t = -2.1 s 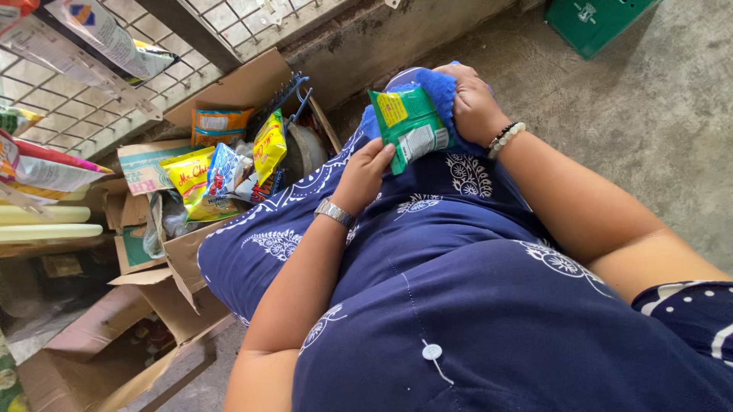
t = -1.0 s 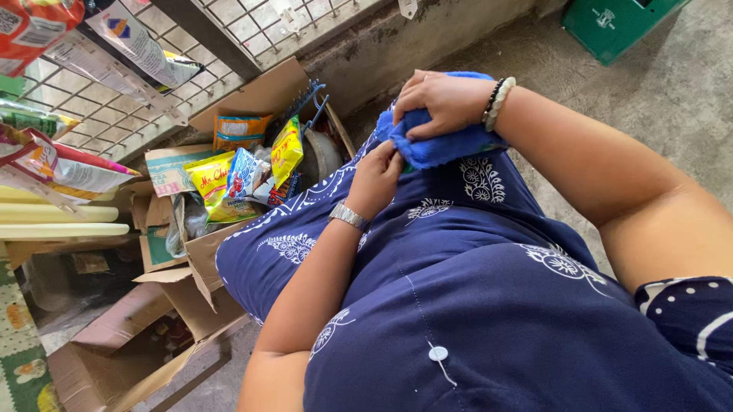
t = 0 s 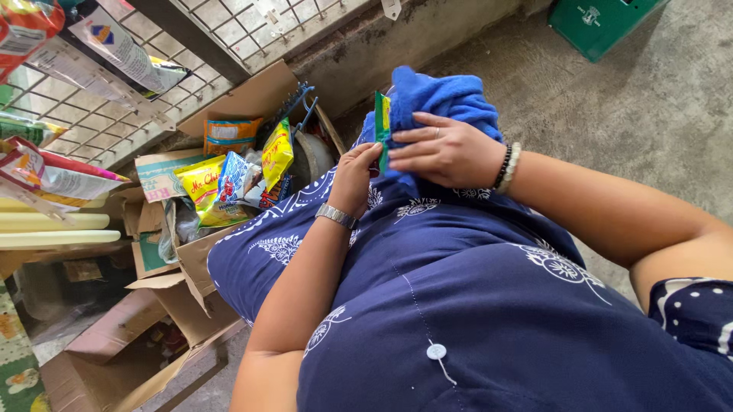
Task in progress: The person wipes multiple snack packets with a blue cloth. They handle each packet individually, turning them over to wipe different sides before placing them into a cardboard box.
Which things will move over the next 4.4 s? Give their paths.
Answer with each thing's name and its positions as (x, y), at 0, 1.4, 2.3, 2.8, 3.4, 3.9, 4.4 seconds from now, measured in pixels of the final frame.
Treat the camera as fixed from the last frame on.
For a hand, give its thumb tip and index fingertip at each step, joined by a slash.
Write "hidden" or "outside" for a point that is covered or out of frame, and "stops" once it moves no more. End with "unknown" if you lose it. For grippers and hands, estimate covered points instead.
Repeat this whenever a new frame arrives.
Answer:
green Ding Dong snack packet: (383, 128) (411, 108) (416, 132) (423, 162) (401, 130) (386, 138) (401, 142)
blue cloth: (441, 109) (505, 90) (431, 84) (444, 123) (468, 117) (460, 100) (439, 112)
left hand: (377, 146)/(386, 152) (362, 119)/(374, 123) (397, 144)/(402, 157) (402, 154)/(407, 164) (363, 136)/(372, 142) (410, 162)/(378, 135) (421, 163)/(390, 130)
right hand: (415, 171)/(390, 163) (545, 58)/(508, 48) (433, 96)/(421, 75) (411, 105)/(402, 94) (455, 138)/(451, 99) (435, 140)/(415, 116) (437, 115)/(429, 106)

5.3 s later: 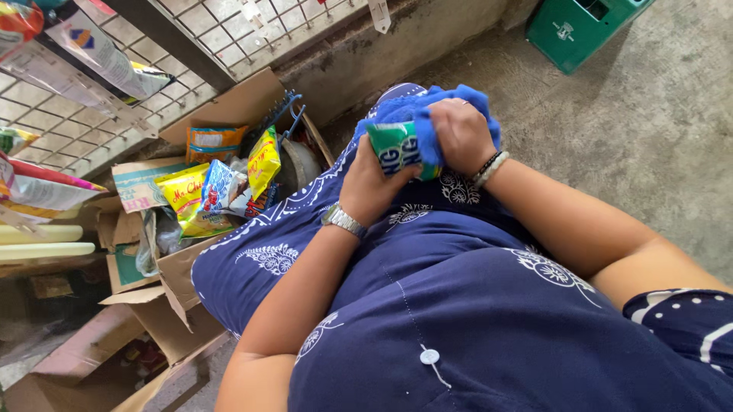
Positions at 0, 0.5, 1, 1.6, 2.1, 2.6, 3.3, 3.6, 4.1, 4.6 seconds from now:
green Ding Dong snack packet: (401, 149) (411, 131) (414, 123) (404, 137) (398, 150) (401, 109) (413, 122) (426, 105) (437, 135) (431, 87)
blue cloth: (441, 114) (412, 88) (448, 102) (420, 103) (431, 100) (451, 91) (443, 83) (482, 71) (436, 70) (485, 91)
left hand: (418, 169)/(382, 134) (412, 155)/(381, 103) (410, 148)/(383, 102) (420, 161)/(373, 109) (416, 167)/(374, 116) (404, 145)/(365, 116) (400, 76)/(402, 73) (395, 88)/(398, 83) (430, 119)/(427, 120) (389, 92)/(387, 97)
right hand: (431, 112)/(425, 111) (417, 65)/(422, 83) (458, 121)/(449, 115) (406, 107)/(387, 93) (408, 125)/(395, 95) (460, 52)/(444, 59) (433, 93)/(427, 72) (507, 27)/(479, 25) (441, 66)/(431, 69) (544, 7)/(506, 25)

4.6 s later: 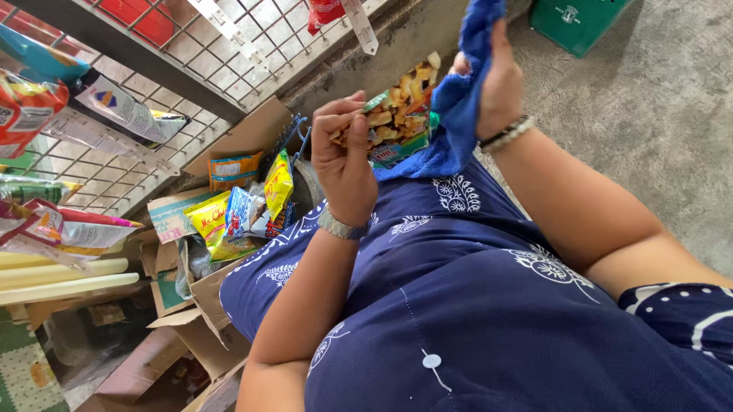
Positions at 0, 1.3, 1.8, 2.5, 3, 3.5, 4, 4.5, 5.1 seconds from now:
green Ding Dong snack packet: (399, 114) (360, 155) (379, 153) (411, 149) (413, 144) (405, 162) (396, 181) (392, 141) (382, 169)
blue cloth: (460, 103) (390, 101) (394, 120) (434, 98) (443, 70) (388, 116) (403, 125) (390, 104) (399, 127)
left hand: (361, 125)/(360, 130) (388, 163)/(366, 144) (398, 166)/(374, 147) (407, 175)/(389, 151) (397, 179)/(407, 165) (394, 195)/(407, 160) (391, 168)/(384, 157) (373, 173)/(371, 154) (395, 177)/(393, 188)
right hand: (503, 18)/(470, 40) (398, 132)/(389, 116) (372, 189)/(346, 165) (434, 60)/(434, 90) (474, 39)/(436, 41) (392, 121)/(387, 110) (394, 161)/(379, 131) (403, 112)/(398, 89) (383, 143)/(370, 124)

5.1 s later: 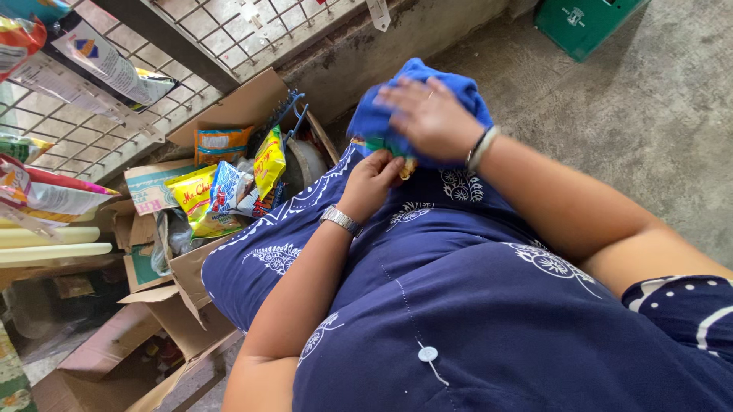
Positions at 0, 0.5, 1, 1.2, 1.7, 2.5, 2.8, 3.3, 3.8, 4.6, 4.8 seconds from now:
green Ding Dong snack packet: (389, 151) (392, 142) (394, 132) (389, 126) (365, 114) (410, 129) (413, 186) (387, 136) (246, 155) (245, 147) (245, 147)
blue cloth: (412, 109) (419, 101) (417, 98) (431, 114) (433, 119) (432, 71) (404, 120) (422, 111) (413, 135) (430, 133) (430, 133)
left hand: (402, 160)/(398, 173) (395, 161)/(395, 166) (387, 162)/(378, 169) (356, 146)/(352, 146) (400, 132)/(395, 105) (428, 155)/(389, 82) (439, 176)/(418, 114) (391, 167)/(354, 116) (267, 176)/(228, 147) (339, 70)/(334, 60) outside
right hand: (395, 124)/(382, 103) (394, 154)/(377, 127) (414, 86)/(407, 73) (427, 100)/(421, 76) (419, 147)/(404, 113) (446, 63)/(419, 65) (384, 117)/(375, 90) (423, 82)/(408, 73) (408, 139)/(399, 110) (416, 39)/(415, 31) outside

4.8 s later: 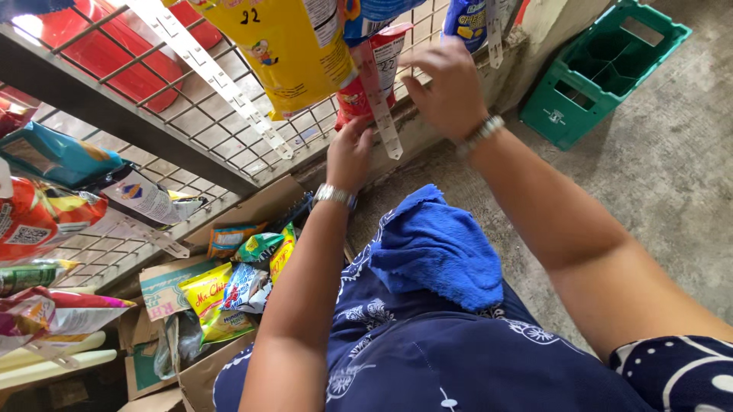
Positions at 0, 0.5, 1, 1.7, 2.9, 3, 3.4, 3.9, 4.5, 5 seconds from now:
blue cloth: (438, 247) (438, 247) (438, 247) (438, 247) (470, 218) (451, 238) (452, 221) (448, 217) (432, 222) (447, 225)
red snack packet: (372, 78) (370, 92) (386, 99) (414, 205) (392, 235) (382, 239) (383, 252) (400, 238) (390, 269) (396, 254)
white plastic hanging clip strip: (378, 101) (376, 122) (353, 122) (374, 195) stops
left hand: (369, 132)/(364, 121) (374, 130)/(377, 128) (360, 156)/(362, 154) (388, 195)/(378, 193) (359, 259)/(369, 262) (363, 262)/(370, 264) (372, 270)/(382, 277) (373, 269)/(380, 266) (383, 266)/(380, 272) (382, 274)/(389, 273)
right hand: (406, 76)/(406, 65) (373, 61)/(375, 53) (407, 42)/(409, 45) (422, 191)/(409, 186) (473, 234)/(438, 213) (430, 281)/(397, 260) (390, 239)/(376, 210) (449, 195)/(442, 193) (384, 269)/(373, 266) (406, 201)/(392, 192)

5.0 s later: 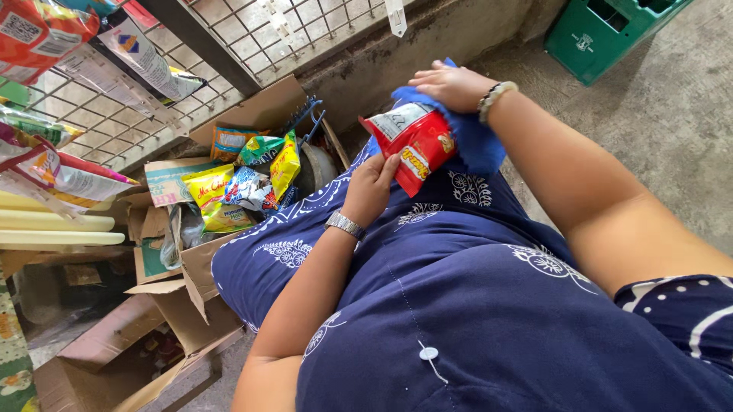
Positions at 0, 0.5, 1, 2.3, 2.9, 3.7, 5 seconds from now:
blue cloth: (467, 128) (475, 121) (521, 106) (449, 77) (442, 80) (430, 116) (436, 109)
red snack packet: (412, 140) (421, 127) (407, 115) (412, 127) (413, 130) (402, 198) (422, 161)
left hand: (396, 157)/(402, 160) (390, 152)/(391, 161) (373, 145)/(380, 151) (401, 146)/(404, 146) (393, 160)/(392, 164) (399, 147)/(383, 119) (393, 149)/(389, 154)
right hand: (429, 97)/(415, 88) (471, 78)/(464, 88) (581, 54)/(540, 57) (473, 102)/(470, 74) (450, 83)/(440, 80) (396, 155)/(376, 119) (408, 110)/(399, 106)

